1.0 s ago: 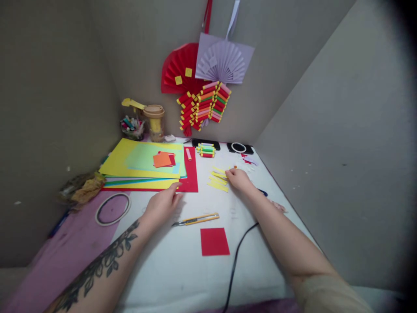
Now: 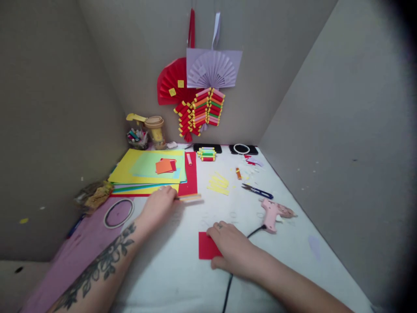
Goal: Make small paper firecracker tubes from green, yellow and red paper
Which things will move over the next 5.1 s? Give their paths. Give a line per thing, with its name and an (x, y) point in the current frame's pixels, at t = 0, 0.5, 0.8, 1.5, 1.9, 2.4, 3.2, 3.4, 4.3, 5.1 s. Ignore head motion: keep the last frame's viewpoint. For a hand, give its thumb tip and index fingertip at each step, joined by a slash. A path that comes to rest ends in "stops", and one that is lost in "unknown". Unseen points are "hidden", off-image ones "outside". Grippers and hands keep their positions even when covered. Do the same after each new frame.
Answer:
red paper square: (208, 246) (204, 234) (201, 218) (202, 214) stops
thin white tape roll: (119, 213) (121, 212) (123, 211) (193, 188) (205, 200) (202, 203) (204, 202) (203, 205) (202, 201) (188, 203)
yellow craft knife: (186, 198) (158, 166) (153, 169) stops
left hand: (177, 200)/(175, 201) (156, 173)/(153, 174) (130, 218)/(125, 216) (193, 198)/(192, 201) (197, 210)/(198, 213) (197, 209)/(201, 214) (191, 209)/(198, 215) (193, 208)/(198, 215) (189, 204)/(192, 210) (196, 214)/(196, 217)
right hand: (212, 267)/(210, 242) (209, 245)/(206, 237) (205, 227)/(202, 224) (210, 207)/(209, 205) (215, 200)/(210, 187) (213, 200)/(207, 196) (217, 198)/(211, 195) (214, 203)/(207, 196) (217, 197)/(213, 191) (221, 205)/(213, 206)

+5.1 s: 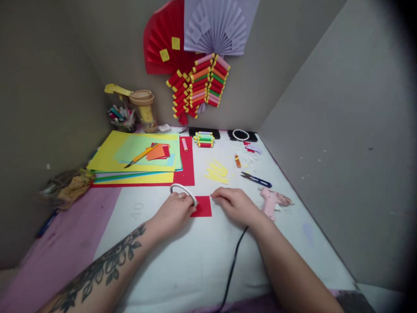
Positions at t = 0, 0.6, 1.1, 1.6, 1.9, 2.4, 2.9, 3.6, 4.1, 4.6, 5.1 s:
red paper square: (202, 207) (202, 207) (202, 207) (202, 207) (202, 207) (202, 207) (201, 206) (199, 200) (196, 199) stops
thin white tape roll: (184, 195) (193, 204) (192, 204) (186, 193) (183, 187) (146, 184) stops
white tape strip: hidden hidden hidden (207, 193) (210, 194) (207, 195) (205, 196) (220, 195) (202, 205) stops
left hand: (193, 206)/(192, 209) (199, 215)/(195, 229) (200, 214)/(195, 228) (186, 203)/(186, 212) (184, 196)/(186, 203) (172, 190)/(171, 192) (195, 214)/(195, 204) (196, 211)/(203, 203) (189, 209)/(195, 210) stops
right hand: (221, 196)/(212, 197) (210, 205)/(201, 204) (209, 203)/(203, 203) (220, 191)/(217, 192) (221, 194)/(219, 197) (216, 193)/(213, 189) (215, 193)/(223, 194) (219, 197)/(225, 182) (201, 202)/(209, 193) (200, 203)/(206, 196) (200, 202)/(206, 195)

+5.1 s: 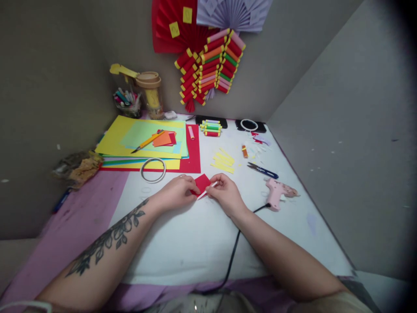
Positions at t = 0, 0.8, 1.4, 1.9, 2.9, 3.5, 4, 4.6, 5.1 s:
red paper square: (203, 185) (202, 185) (202, 184) (202, 185) (201, 185) (201, 185) (198, 173) (198, 179) (207, 192)
white tape strip: (207, 190) (206, 193) (205, 192) (205, 193) (206, 192) (206, 192) (204, 182) (202, 184) hidden
left hand: (193, 196)/(201, 196) (193, 196)/(199, 196) (193, 196)/(200, 197) (193, 196)/(200, 196) (193, 199)/(196, 204) (198, 195)/(198, 178) (199, 182)/(197, 177) (199, 185)/(197, 180) (200, 191)/(203, 189)
right hand: (206, 188)/(212, 182) (216, 184)/(213, 183) (215, 184)/(211, 185) (215, 185)/(210, 186) (219, 183)/(219, 179) (215, 184)/(213, 182) (212, 181)/(214, 184) (212, 185)/(211, 188) (212, 185)/(212, 187)

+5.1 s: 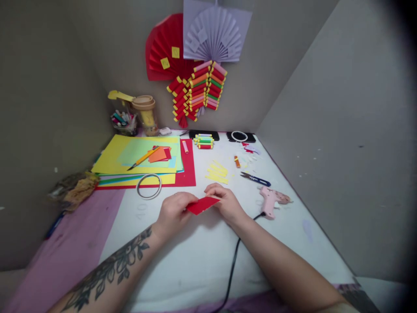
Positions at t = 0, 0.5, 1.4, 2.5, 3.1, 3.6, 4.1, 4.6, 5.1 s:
red paper square: (202, 205) (192, 192) (197, 209) stops
thin white tape roll: (149, 186) (149, 186) (149, 186) (149, 186) (149, 186) (149, 186) (149, 186) (150, 186) (192, 191)
left hand: (195, 205)/(198, 203) (194, 196)/(190, 193) (196, 194)/(197, 196) (196, 203)/(197, 206) (196, 204)/(198, 209) (189, 200)/(194, 201) (177, 190)/(181, 188) (151, 197)/(151, 200) (189, 203)/(186, 205)
right hand: (207, 198)/(207, 200) (217, 184)/(215, 181) (205, 204)/(193, 191) (205, 201)/(204, 204) (204, 203)/(202, 203) (254, 146)/(254, 148) (249, 146)/(254, 145) (212, 183)/(208, 184) (203, 195)/(199, 184)

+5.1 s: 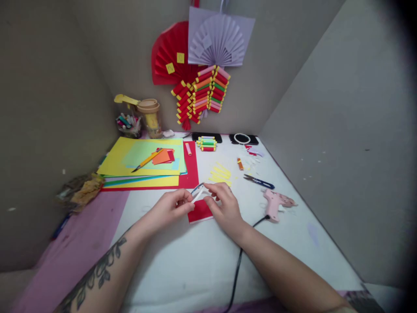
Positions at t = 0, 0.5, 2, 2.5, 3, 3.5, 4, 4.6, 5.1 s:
red paper square: (200, 211) (200, 211) (203, 215) (200, 193) (200, 205) stops
thin white tape roll: (197, 193) (201, 198) (157, 182) stops
white tape strip: (201, 220) (201, 220) (206, 224) (207, 187) hidden hidden hidden hidden hidden
white tape strip: hidden hidden hidden hidden (209, 182) (203, 203) (207, 198) (210, 202) (202, 212)
left hand: (195, 205)/(191, 207) (197, 208)/(193, 211) (193, 211)/(194, 209) (204, 204)/(201, 194) (192, 206)/(195, 205) (193, 200)/(193, 203) (197, 200)/(200, 204) (196, 212)/(199, 207) (193, 214)/(199, 216)
right hand: (209, 197)/(204, 186) (213, 195)/(206, 194) (209, 206)/(203, 190) (209, 195)/(216, 176) (211, 191)/(212, 187) (219, 190)/(217, 197) (207, 199)/(209, 198) (206, 205)/(210, 204) (199, 214)/(203, 215)

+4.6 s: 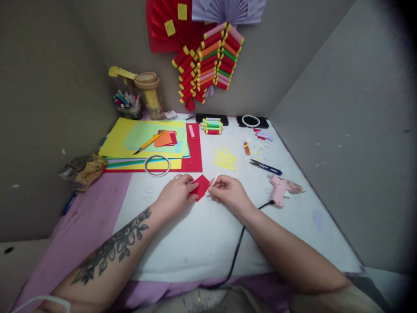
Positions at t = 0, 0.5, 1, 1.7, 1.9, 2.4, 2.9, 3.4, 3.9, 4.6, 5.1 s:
white tape strip: (212, 185) (203, 195) stops
right hand: (207, 188)/(211, 187) (200, 196)/(204, 197) stops

